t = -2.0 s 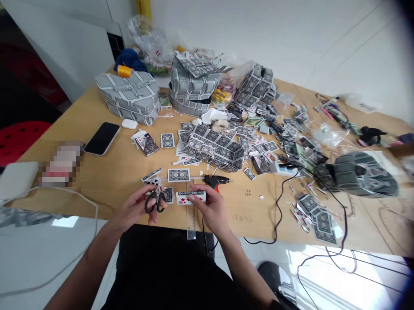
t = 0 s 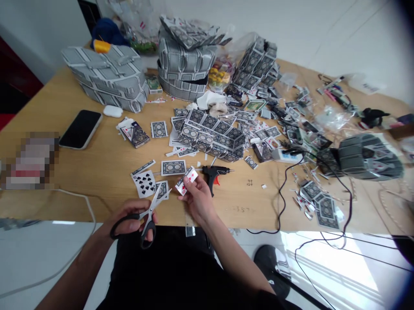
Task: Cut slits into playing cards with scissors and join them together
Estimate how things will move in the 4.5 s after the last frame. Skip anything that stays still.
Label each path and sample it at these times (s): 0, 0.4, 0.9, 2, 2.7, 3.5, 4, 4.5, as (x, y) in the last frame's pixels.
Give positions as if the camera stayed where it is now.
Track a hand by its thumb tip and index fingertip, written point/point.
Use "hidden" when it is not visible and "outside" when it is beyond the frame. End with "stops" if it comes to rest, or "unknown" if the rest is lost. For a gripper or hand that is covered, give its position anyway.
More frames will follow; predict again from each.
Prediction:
black-handled scissors: (148, 214) (152, 210) (153, 209) (157, 204) (160, 224) (159, 196) (156, 199) (155, 200)
red diamonds playing card: (186, 181) (184, 178) (183, 179) (180, 183) (191, 185) (189, 215) (186, 208) (188, 205)
left hand: (139, 226)/(155, 222) (148, 220)/(160, 219) (147, 220)/(158, 219) (151, 216)/(164, 210) (158, 242)/(167, 225) (175, 214)/(167, 192) (174, 208)/(161, 196) (173, 210)/(161, 197)
right hand: (184, 178)/(185, 175) (179, 180)/(181, 178) (180, 180)/(179, 176) (178, 183)/(174, 178) (188, 188)/(188, 186) (188, 214)/(181, 202) (203, 210)/(186, 208) (187, 211)/(191, 212)

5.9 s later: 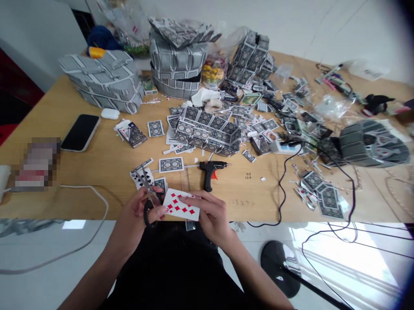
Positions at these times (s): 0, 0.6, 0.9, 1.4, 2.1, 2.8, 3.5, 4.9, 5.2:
black-handled scissors: (149, 195) (153, 187) (145, 185) stops
red diamonds playing card: (182, 205) (180, 199) (182, 198) (182, 200) (178, 204) (176, 209) (178, 211) (177, 215) (176, 210)
left hand: (167, 208)/(160, 191) (160, 198)/(150, 184) (137, 193)/(141, 182) (141, 194)/(145, 184) (168, 205)/(170, 194) (166, 206)/(172, 209) (164, 211)/(167, 215) (166, 203)/(169, 207) (162, 198)/(168, 205)
right hand: (199, 204)/(180, 199) (183, 203)/(182, 194) (187, 200)/(186, 192) (186, 202)/(186, 192) (183, 205)/(181, 194) (181, 208)/(176, 211) (187, 209)/(188, 212) (185, 202)/(180, 198) (181, 208)/(177, 193)

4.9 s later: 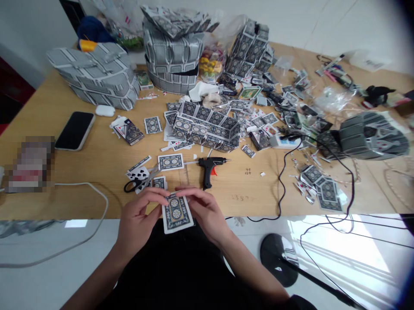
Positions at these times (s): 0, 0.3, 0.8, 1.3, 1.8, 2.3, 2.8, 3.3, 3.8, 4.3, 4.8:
black-handled scissors: (142, 181) (142, 181) (144, 181) (146, 181) (145, 180) (154, 195) (167, 215) (172, 213) (172, 215) (171, 218) (170, 220)
red diamonds playing card: (177, 213) (176, 208) (186, 197) (191, 189) (189, 189) (193, 187) (198, 179) (201, 180) (201, 182) stops
left hand: (165, 201)/(168, 205) (161, 196)/(167, 202) (145, 190)/(142, 189) (142, 194)/(138, 192) (140, 190)/(134, 191) unknown
right hand: (184, 199)/(179, 196) (180, 206)/(177, 191) (177, 206)/(182, 194) (184, 195)/(186, 189) (187, 194)/(191, 191) (190, 192)/(194, 185) (194, 187)/(200, 182) (196, 189)/(200, 182) (195, 193)/(197, 186) (191, 197)/(193, 188) (191, 197)/(194, 190)

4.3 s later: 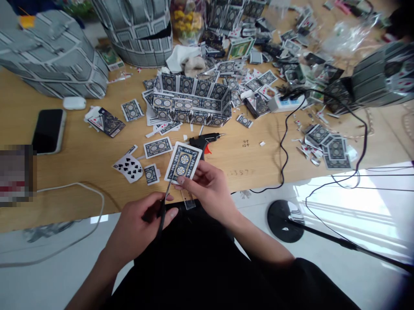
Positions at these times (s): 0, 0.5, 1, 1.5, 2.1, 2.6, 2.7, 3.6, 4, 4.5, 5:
left hand: (174, 210)/(171, 201) (174, 209)/(172, 202) (175, 207)/(173, 201) (174, 205)/(172, 199) (168, 204)/(167, 191) (166, 205)/(168, 193) (167, 204)/(169, 192) (170, 209)/(173, 198) (171, 209)/(173, 201) (173, 208)/(172, 204) (174, 209)/(173, 206)

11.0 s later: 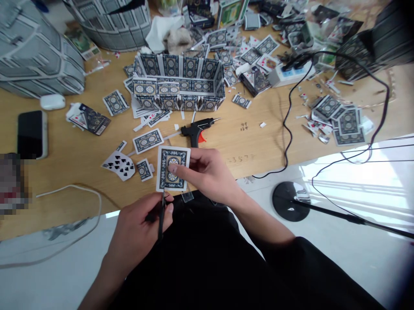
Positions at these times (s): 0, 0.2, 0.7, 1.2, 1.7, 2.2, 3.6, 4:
red diamonds playing card: (173, 169) (174, 169) (173, 170) (173, 170) (172, 171) (171, 174) (173, 176) (168, 177)
right hand: (165, 169)/(169, 172) (165, 171)/(173, 176) (165, 172)/(170, 174) (166, 172)/(168, 174) (165, 173)/(168, 175) (164, 173)/(169, 178) (163, 178)/(170, 181) (162, 181)/(166, 182)

